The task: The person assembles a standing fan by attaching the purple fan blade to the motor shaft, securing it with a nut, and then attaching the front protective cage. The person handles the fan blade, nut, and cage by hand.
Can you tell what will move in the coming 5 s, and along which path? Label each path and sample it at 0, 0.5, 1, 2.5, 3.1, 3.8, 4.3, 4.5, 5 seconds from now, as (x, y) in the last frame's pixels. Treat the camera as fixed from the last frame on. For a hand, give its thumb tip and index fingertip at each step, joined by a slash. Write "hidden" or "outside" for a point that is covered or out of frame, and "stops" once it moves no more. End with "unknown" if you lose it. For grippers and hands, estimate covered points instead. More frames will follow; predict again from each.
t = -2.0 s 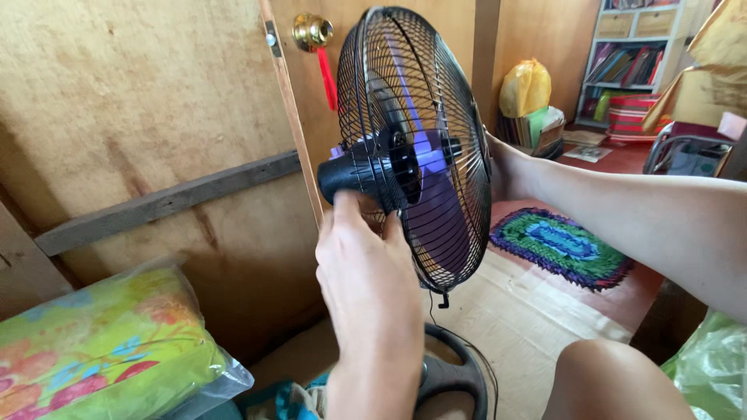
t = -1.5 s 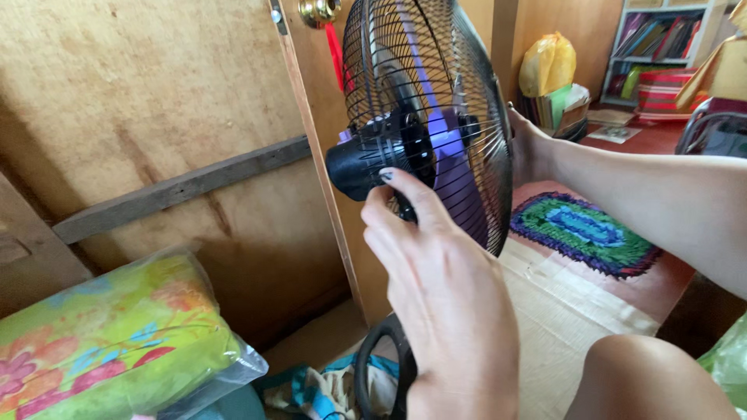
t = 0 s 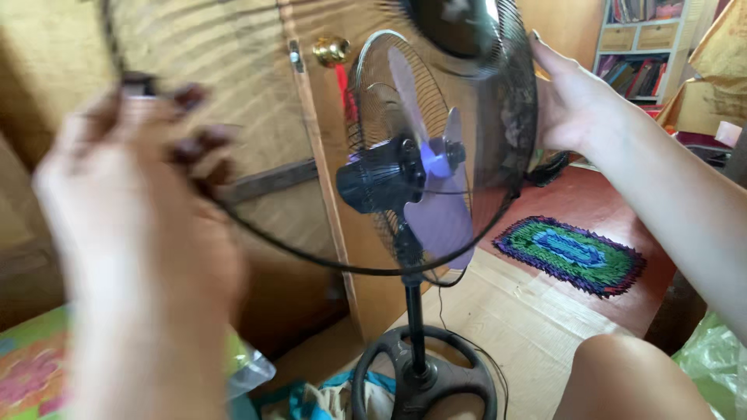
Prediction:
black wire front fan cage: (338, 82) outside outside (73, 354) stops
purple fan blade: (437, 159) (437, 159) (437, 159) (437, 159) (437, 159) (437, 159) (427, 179) (427, 180) (424, 174)
left hand: (147, 99)/(144, 79) outside outside (179, 330)/(137, 307) (380, 210)/(334, 136) (390, 195)/(346, 136) (410, 200)/(376, 146) (389, 183)/(374, 165) (381, 200)/(373, 159)
right hand: (530, 33)/(490, 72) (274, 71)/(269, 100) (225, 253)/(219, 265) (319, 185)/(311, 182) (467, 151)/(469, 158) (467, 165)/(459, 159) (469, 167)/(462, 162) (466, 168)/(460, 160) (460, 152)/(461, 168)

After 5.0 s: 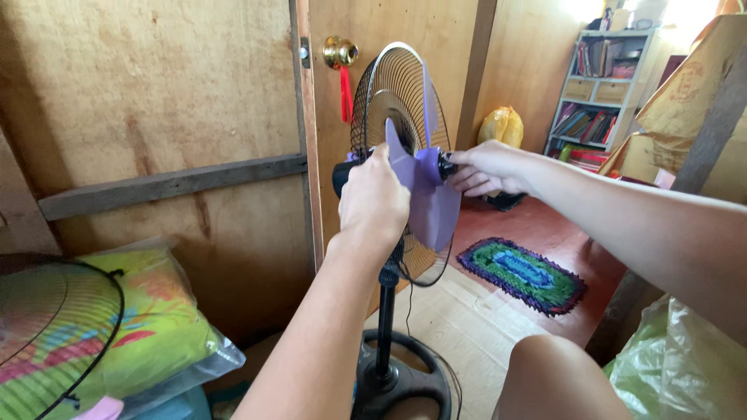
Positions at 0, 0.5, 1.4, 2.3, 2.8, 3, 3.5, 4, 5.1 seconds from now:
purple fan blade: (428, 167) (427, 155) (422, 151) stops
left hand: (390, 185)/(384, 149) (391, 195)/(379, 148) (383, 197)/(377, 151) (385, 199)/(377, 155) (385, 200)/(376, 154) (386, 201)/(375, 155) (388, 200)/(376, 155) (386, 201)/(376, 157) (387, 202)/(374, 161)
right hand: (451, 156)/(449, 171) (450, 163)/(449, 175) (455, 160)/(457, 189) (451, 154)/(453, 186) (452, 178)/(450, 161) (452, 164)/(453, 171) (448, 170)/(452, 156) (455, 151)/(458, 189) (449, 179)/(453, 161)

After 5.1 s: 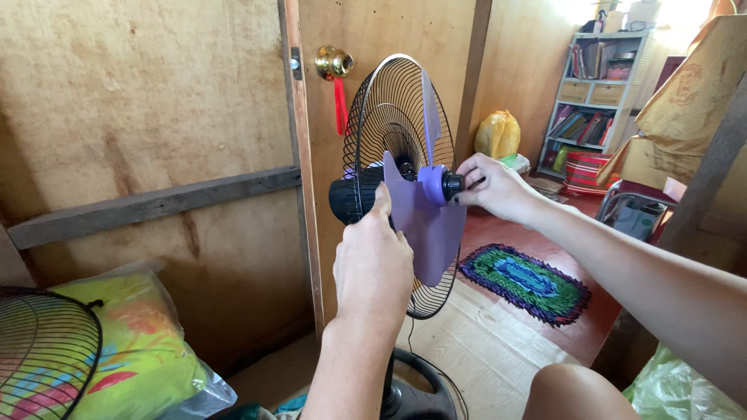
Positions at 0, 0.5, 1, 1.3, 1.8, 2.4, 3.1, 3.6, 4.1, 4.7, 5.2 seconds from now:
right hand: (456, 198)/(459, 178) (461, 172)/(469, 198) (459, 172)/(460, 202) (455, 182)/(458, 178) (462, 170)/(463, 200) (462, 173)/(461, 197) (456, 172)/(457, 194) (454, 185)/(454, 185) (447, 186)/(455, 178) (449, 195)/(456, 169) (463, 166)/(460, 189)

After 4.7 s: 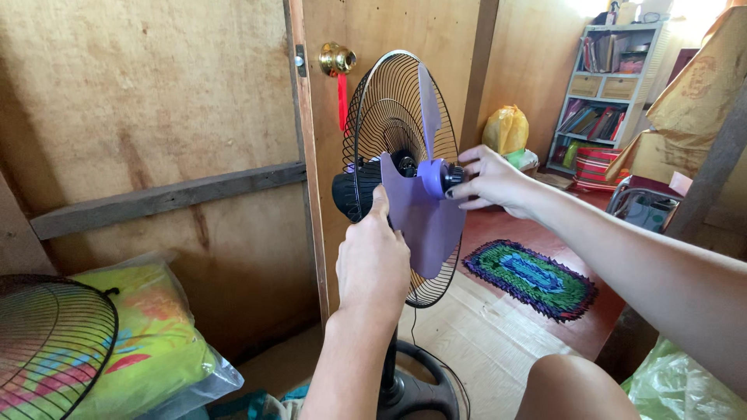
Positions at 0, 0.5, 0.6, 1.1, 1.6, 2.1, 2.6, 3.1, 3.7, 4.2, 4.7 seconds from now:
black blade nut: (454, 177) (464, 171) (463, 170) (463, 147) (451, 130) (428, 163) (415, 174) (427, 184) (404, 216) (199, 281) outside
left hand: (395, 235)/(375, 189) (392, 236)/(373, 189) (391, 236)/(373, 189) (405, 220)/(380, 182) (455, 145)/(434, 129) (393, 144)/(425, 178) (394, 171)/(405, 151) (409, 178)/(427, 171) (373, 201)/(390, 197) (155, 289)/(172, 288) outside
right hand: (452, 189)/(460, 165) (466, 161)/(464, 184) (467, 160)/(465, 178) (472, 144)/(466, 141) (489, 117)/(455, 146) (448, 169)/(433, 179) (464, 163)/(421, 159) (462, 201)/(449, 177) (442, 217)/(423, 206) (242, 284)/(227, 280) (19, 337)/(22, 330)

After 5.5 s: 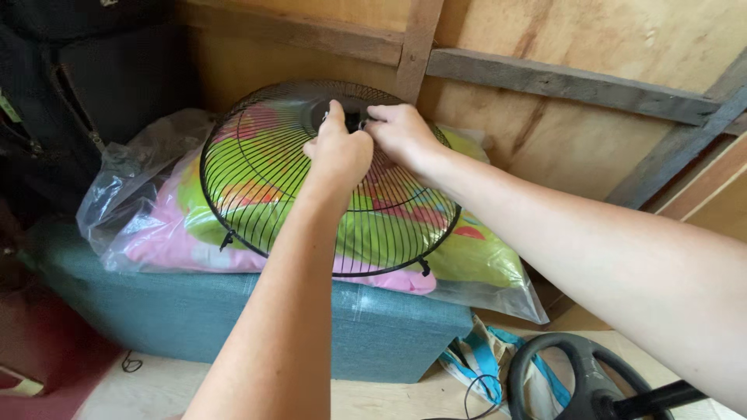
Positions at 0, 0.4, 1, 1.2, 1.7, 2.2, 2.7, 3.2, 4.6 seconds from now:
left hand: (357, 143)/(330, 104) (363, 96)/(354, 70) outside outside outside outside outside outside outside
right hand: (365, 129)/(363, 117) (506, 228)/(489, 190) outside outside outside outside outside outside unknown

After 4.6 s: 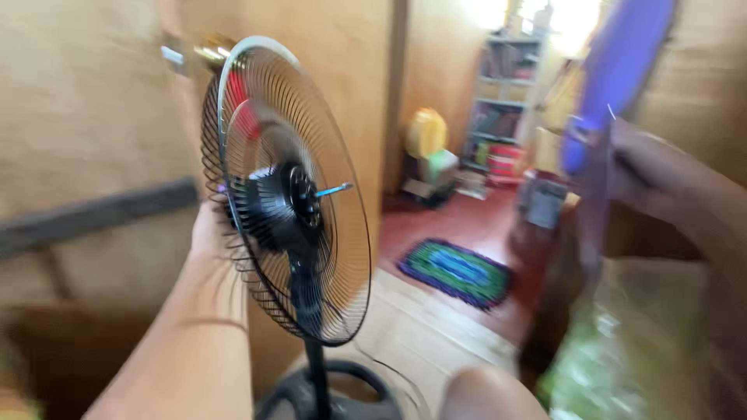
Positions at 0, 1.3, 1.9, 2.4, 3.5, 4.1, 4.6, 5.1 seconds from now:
purple fan blade: (584, 142) (427, 156) (240, 126) outside outside outside outside outside
left hand: (252, 179)/(265, 176) (218, 175)/(221, 198) outside unknown
right hand: (575, 139)/(560, 136) (424, 157)/(419, 142) (256, 131)/(266, 66) (175, 147)/(148, 100) (225, 248)/(203, 304) (246, 318)/(228, 297) (239, 310)/(239, 296) (232, 278)/(225, 297)

